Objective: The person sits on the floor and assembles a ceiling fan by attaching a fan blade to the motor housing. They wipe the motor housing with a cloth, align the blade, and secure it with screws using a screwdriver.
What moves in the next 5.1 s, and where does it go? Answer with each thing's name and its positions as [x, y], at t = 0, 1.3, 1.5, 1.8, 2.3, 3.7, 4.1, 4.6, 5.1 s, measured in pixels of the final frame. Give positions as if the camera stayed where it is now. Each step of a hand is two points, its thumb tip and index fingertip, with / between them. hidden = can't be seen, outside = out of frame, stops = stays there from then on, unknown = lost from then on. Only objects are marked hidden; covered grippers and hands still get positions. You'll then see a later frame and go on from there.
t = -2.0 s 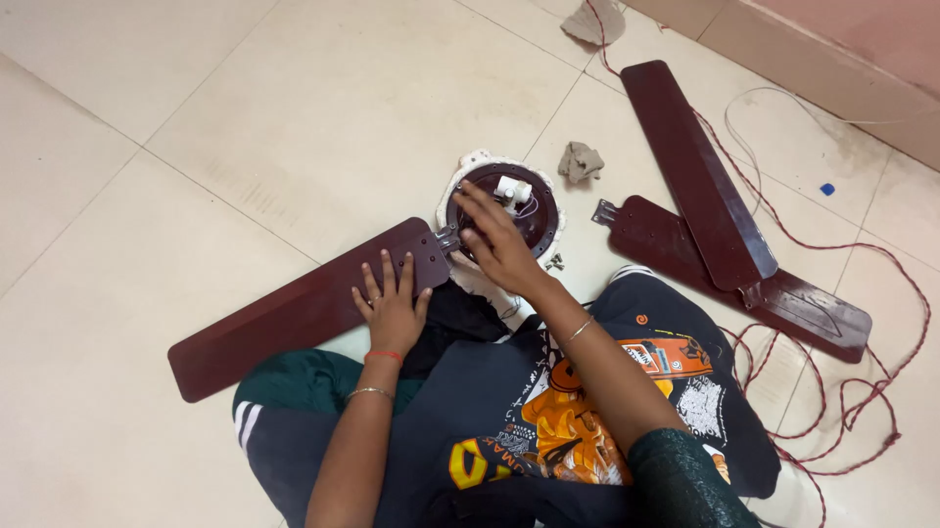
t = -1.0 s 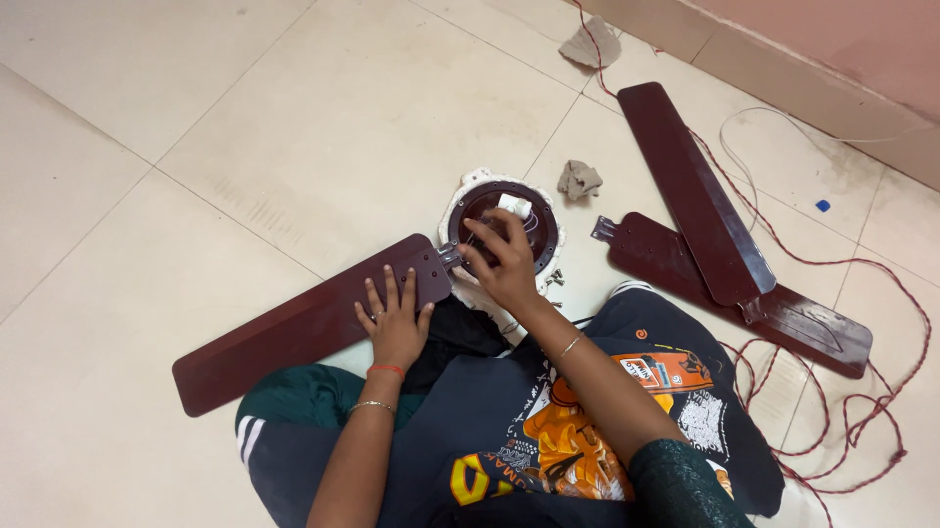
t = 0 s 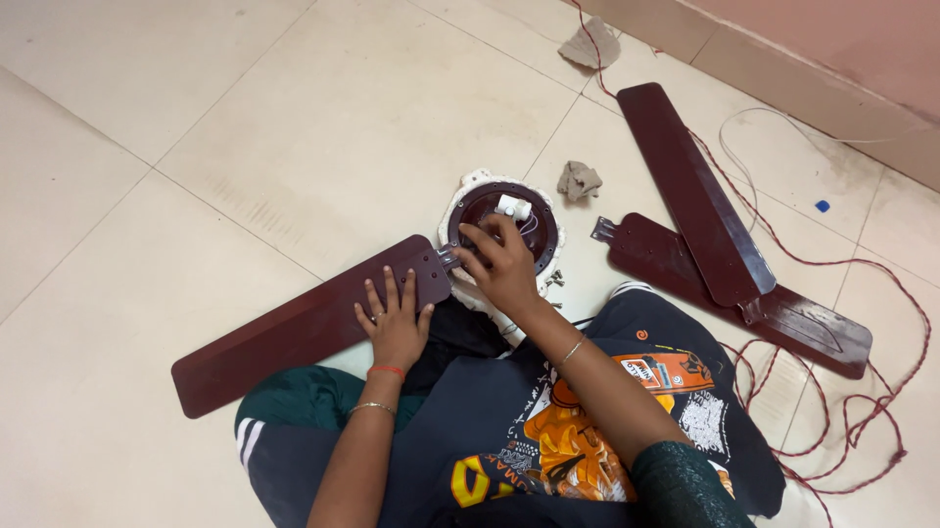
right hand: [455, 252]/[465, 225] [462, 250]/[461, 221] [474, 238]/[468, 211] [473, 239]/[466, 215] [459, 253]/[464, 224] [471, 242]/[460, 222] [472, 239]/[466, 222] [478, 238]/[476, 212] [470, 245]/[463, 222]

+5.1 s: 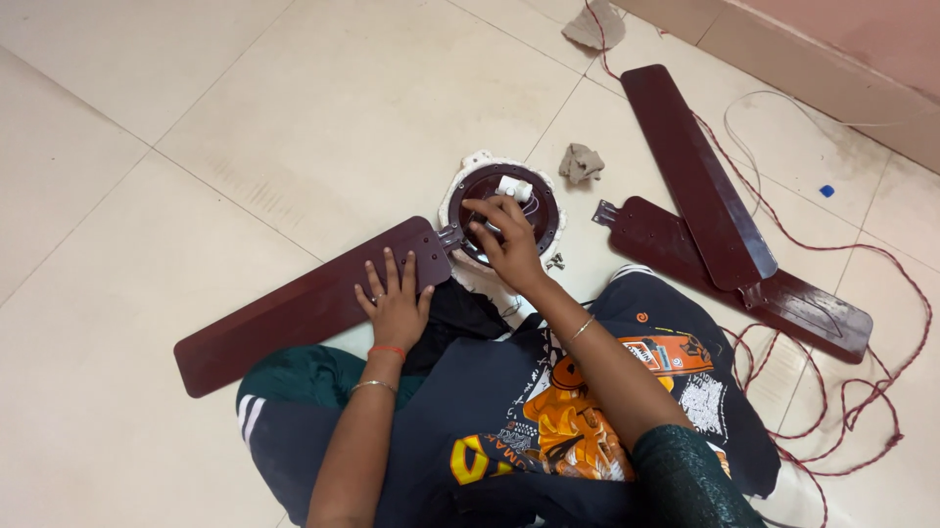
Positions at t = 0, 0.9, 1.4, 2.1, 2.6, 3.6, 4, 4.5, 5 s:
black-handled screwdriver: [473, 217] [491, 231] hidden hidden hidden hidden [583, 213] [484, 202] [474, 201]
right hand: [472, 226]/[466, 203] [480, 236]/[483, 212] [458, 242]/[473, 241] [462, 247]/[460, 236] [459, 254]/[469, 239] [586, 248]/[584, 247] [578, 234]/[585, 201] [478, 215]/[481, 188] [464, 203]/[471, 177]

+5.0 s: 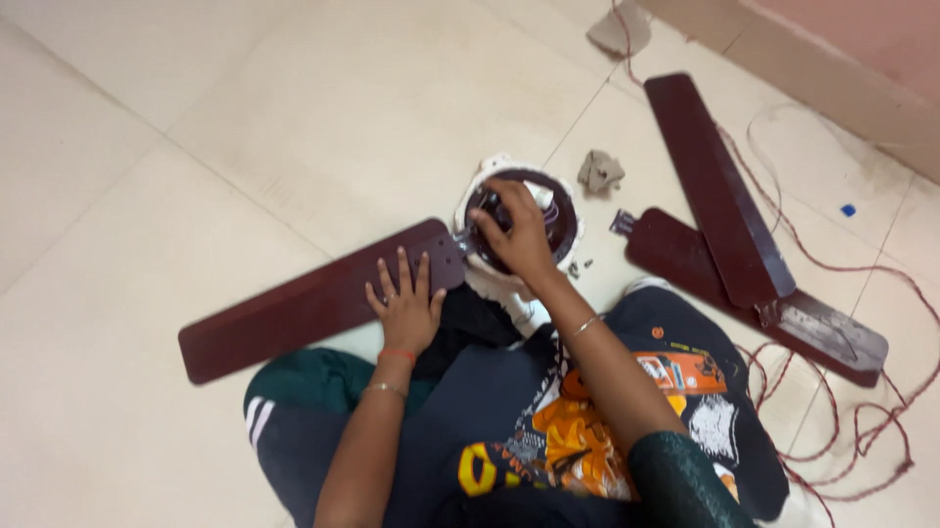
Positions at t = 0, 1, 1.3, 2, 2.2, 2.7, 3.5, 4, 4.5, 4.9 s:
black-handled screwdriver: [488, 205] [484, 205] [486, 197] [468, 212] [484, 201] [491, 197] [484, 201] [481, 207] [485, 200] [487, 199]
right hand: [477, 208]/[485, 181] [483, 211]/[480, 189] [480, 192]/[486, 175] [456, 225]/[457, 195] [485, 205]/[478, 182] [495, 203]/[493, 174] [486, 207]/[473, 182] [480, 213]/[473, 189] [488, 210]/[476, 175] [489, 206]/[483, 176]

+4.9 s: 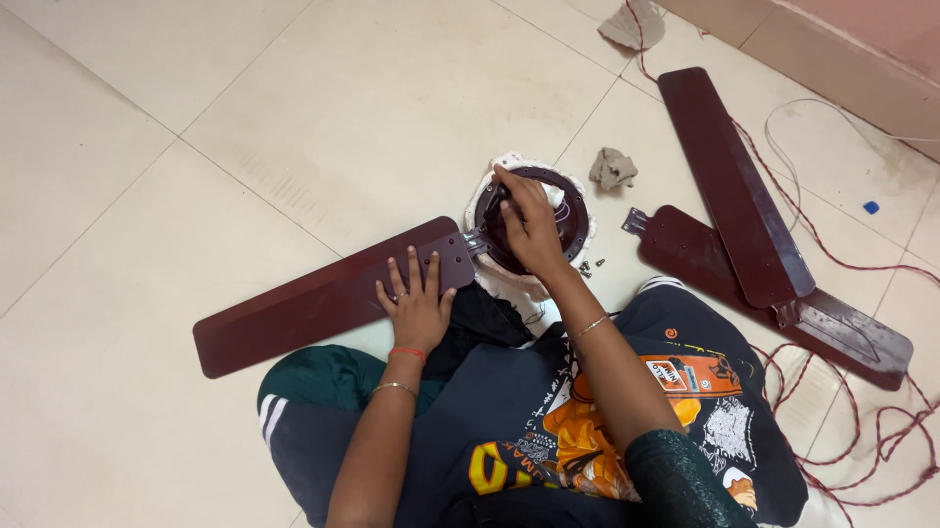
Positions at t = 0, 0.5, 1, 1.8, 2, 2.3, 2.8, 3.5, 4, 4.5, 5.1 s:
black-handled screwdriver: [498, 195] [495, 199] [494, 198] [500, 197] [497, 201] [519, 192] hidden hidden hidden hidden hidden
right hand: [500, 202]/[494, 172] [494, 205]/[490, 180] [492, 203]/[489, 182] [499, 208]/[493, 180] [492, 203]/[493, 183] [513, 195]/[517, 157] [482, 232]/[486, 222] stops

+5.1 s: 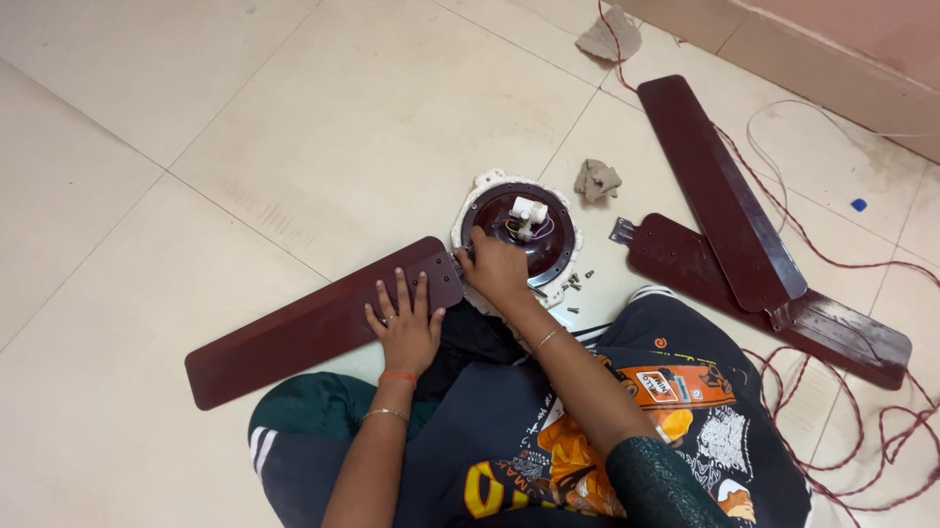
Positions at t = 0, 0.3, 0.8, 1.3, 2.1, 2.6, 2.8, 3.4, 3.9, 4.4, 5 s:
maroon fan blade: [323, 323] [323, 323] [323, 323] [323, 323] [323, 323] [322, 325] [325, 323] [348, 282] [404, 275] [588, 145] [683, 165]
black-handled screwdriver: hidden hidden hidden hidden [600, 256] [595, 256] [594, 253] [516, 323] [541, 302] [635, 264] [716, 265]
left hand: [441, 310]/[422, 276] [442, 309]/[422, 275] [441, 308]/[422, 274] [441, 308]/[422, 273] [439, 313]/[417, 279] [351, 313]/[315, 352] [354, 326]/[345, 342] [340, 302]/[356, 293] [397, 290]/[415, 293] [426, 301]/[425, 286] [429, 302]/[428, 287]
right hand: [462, 251]/[474, 243] [467, 256]/[470, 246] [468, 261]/[469, 243] [468, 258]/[469, 249] [601, 272]/[598, 266] [596, 279]/[594, 260] [591, 265]/[591, 251] [478, 281]/[467, 287] [514, 255]/[522, 265] [662, 203]/[663, 210] [755, 248]/[749, 257]

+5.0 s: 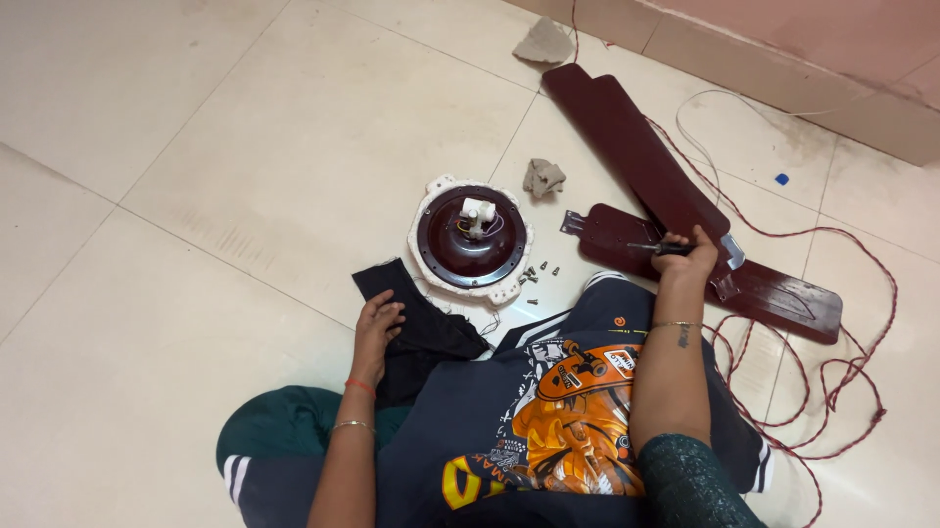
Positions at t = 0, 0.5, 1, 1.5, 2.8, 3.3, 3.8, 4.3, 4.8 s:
black-handled screwdriver: [664, 248] [545, 231] [482, 230] [488, 246] [520, 245] [462, 265] [416, 268] [400, 257] [390, 265]
round maroon fan motor housing on white base: [472, 236] [472, 236] [469, 239] [466, 252] [436, 257] stops
black cloth: [419, 327] [419, 327] [419, 327] [419, 327] [414, 339] [455, 375] [449, 362] stops
left hand: [394, 306]/[393, 292] [409, 311]/[405, 296] [417, 311]/[413, 297] [409, 310]/[398, 290] [416, 343]/[395, 313] [469, 392]/[445, 393] [412, 317]/[378, 292] [418, 313]/[389, 286] [419, 315]/[386, 286]
right hand: [697, 228]/[692, 237] [515, 218]/[524, 195] [468, 236]/[464, 202] [480, 257]/[483, 200] [514, 252]/[512, 224] [447, 281]/[446, 256] [406, 283]/[404, 250] [400, 275]/[387, 241] [391, 272]/[379, 250]

